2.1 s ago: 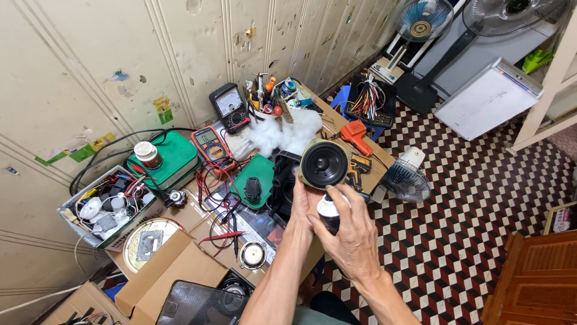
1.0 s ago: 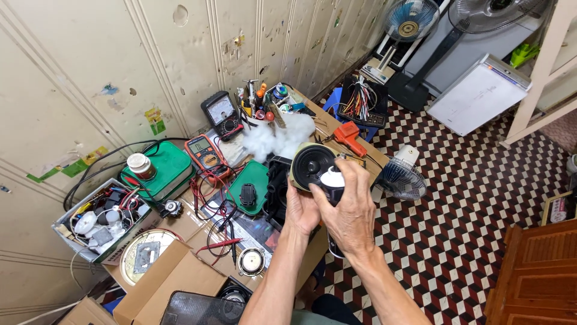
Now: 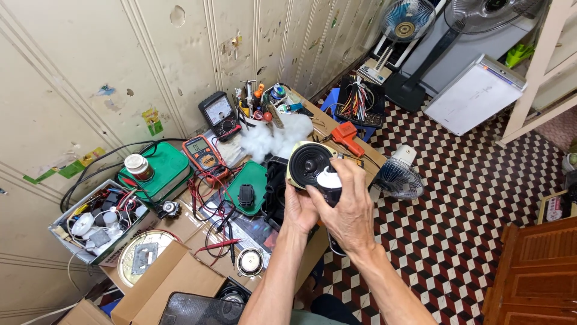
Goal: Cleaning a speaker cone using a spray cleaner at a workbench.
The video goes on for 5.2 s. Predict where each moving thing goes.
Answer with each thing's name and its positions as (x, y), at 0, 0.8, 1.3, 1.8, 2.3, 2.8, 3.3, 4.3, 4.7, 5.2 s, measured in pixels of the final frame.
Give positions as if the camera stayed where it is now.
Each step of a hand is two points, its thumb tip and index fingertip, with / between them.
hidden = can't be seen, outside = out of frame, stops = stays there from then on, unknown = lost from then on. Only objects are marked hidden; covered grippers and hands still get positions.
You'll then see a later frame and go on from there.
black cone speaker driver with yellowish frame: (311, 165) (312, 164) (313, 164) (306, 165) (308, 158) (310, 153) (317, 150) (320, 162) (332, 161) (331, 167)
black spray can with white top: (331, 193) (354, 223) (329, 225) (358, 212) (381, 195) (374, 171) (380, 164) stops
black plastic speaker housing: (274, 191) (274, 191) (274, 191) (274, 191) (274, 191) (274, 191) (274, 191) (274, 191) (296, 180) (290, 202)
left hand: (290, 170)/(311, 162) (292, 167)/(313, 161) (291, 169)/(313, 164) (288, 167)/(311, 160) (292, 159)/(308, 152) (298, 151)/(309, 147) (302, 151)/(314, 147) (300, 161)/(323, 158) (310, 163)/(330, 160) (310, 168)/(328, 166)
right hand: (309, 191)/(334, 159) (332, 216)/(365, 182) (311, 226)/(327, 193) (340, 199)/(383, 164) (386, 174)/(418, 159) (378, 158)/(400, 143) (384, 148)/(406, 134) (318, 195)/(313, 186) (321, 192)/(320, 181) (320, 201)/(321, 191)

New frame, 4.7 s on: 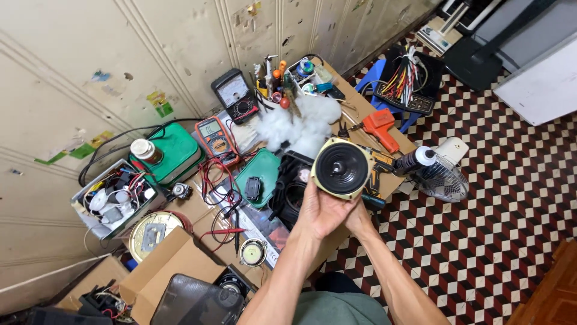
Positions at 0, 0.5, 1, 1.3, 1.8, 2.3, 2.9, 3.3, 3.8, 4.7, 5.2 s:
black cone speaker driver with yellowish frame: (342, 168) (342, 171) (320, 179) (324, 181) (329, 179) (334, 167) (343, 163) (323, 165) (318, 161) stops
black plastic speaker housing: (291, 191) (283, 213) (278, 220) (281, 220) (281, 220) (281, 220) (286, 221) (282, 227) (287, 227) (295, 222) (294, 220)
left hand: (314, 168)/(341, 165) (315, 171)/(340, 169) (300, 180)/(324, 177) (305, 179)/(328, 177) (313, 176)/(331, 176) (306, 183)/(336, 189) (267, 253)/(255, 248) (265, 257)/(260, 252) (274, 261)/(270, 256) (284, 255)/(283, 253) (268, 260)/(258, 257)
right hand: (327, 197)/(328, 183) (325, 206)/(329, 193) (312, 211)/(318, 195) (347, 199)/(367, 169) (334, 199)/(335, 150) (335, 185)/(339, 138) (336, 188)/(351, 143) (316, 191)/(326, 145) (313, 187)/(314, 143) (310, 190)/(313, 144) (304, 170)/(319, 140)

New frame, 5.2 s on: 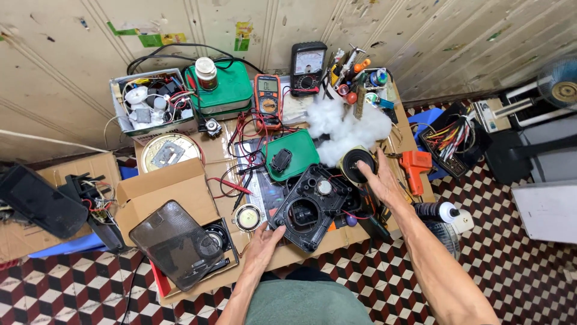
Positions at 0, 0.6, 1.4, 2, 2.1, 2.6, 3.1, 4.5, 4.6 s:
black spray can with white top: (436, 211) (436, 211) (436, 211) (436, 211) (436, 211) (436, 211) (436, 211) outside outside
left hand: (281, 229)/(266, 223) (294, 223)/(292, 209) outside outside outside outside (443, 294)/(433, 269) outside outside
right hand: (358, 166)/(380, 147) (398, 261)/(397, 249) outside outside outside outside outside outside outside

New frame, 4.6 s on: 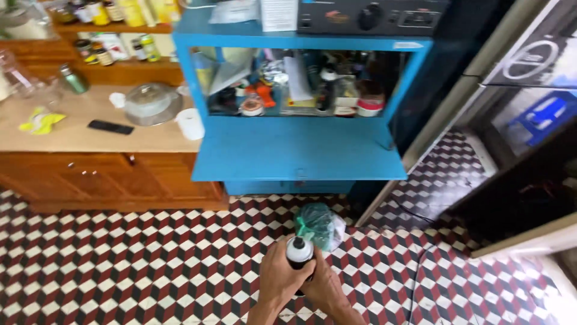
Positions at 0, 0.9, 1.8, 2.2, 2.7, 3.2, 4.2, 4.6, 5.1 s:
black spray can with white top: (299, 255) (395, 179) (400, 109) (373, 97) (350, 79) (351, 75) (351, 75) hidden hidden
blue drop-down cabinet door: (299, 149) (299, 149) (299, 149) (299, 149) (299, 149) (299, 149) (337, 108) (339, 90) (343, 98)
left hand: (312, 261)/(292, 236) (385, 210)/(370, 186) (377, 149)/(363, 132) (368, 123)/(352, 111) (347, 101)/(335, 91) (350, 112)/(337, 106) (348, 96)/(342, 102) (344, 62)/(341, 65) (340, 74)/(337, 79)
right hand: (295, 275)/(308, 242) (388, 186)/(398, 176) (385, 128)/(399, 124) (360, 117)/(369, 106) (391, 139)/(394, 133) (381, 150)/(380, 151) (366, 114)/(368, 101) (361, 84)/(365, 70) (356, 87)/(364, 73)

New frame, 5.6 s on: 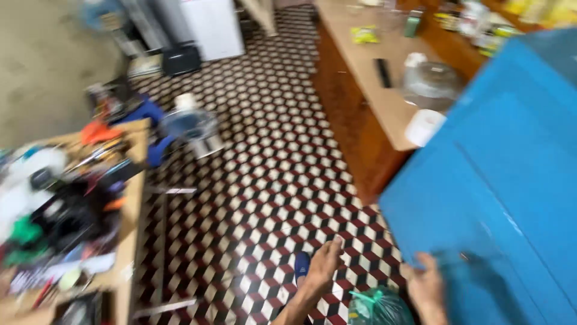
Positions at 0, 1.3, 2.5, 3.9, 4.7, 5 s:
left hand: (340, 241)/(341, 243) outside (16, 305)/(44, 280) outside/(49, 214) (16, 210)/(59, 205) (27, 226)/(58, 217)
right hand: (404, 265)/(418, 255) outside (66, 239)/(72, 254) (5, 247)/(23, 226) (26, 197)/(35, 192) (99, 208)/(107, 205)

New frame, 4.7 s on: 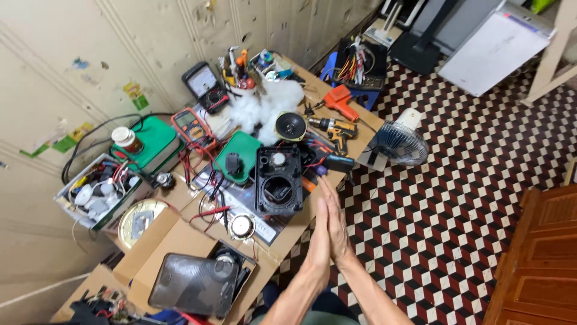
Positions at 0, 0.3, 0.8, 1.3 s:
left hand: (316, 204)/(322, 199) (311, 225)/(320, 216) (277, 234)/(291, 241) (395, 209)/(406, 234)
right hand: (332, 197)/(321, 177) (338, 219)/(336, 210) (335, 225)/(319, 227) (479, 246)/(449, 231)

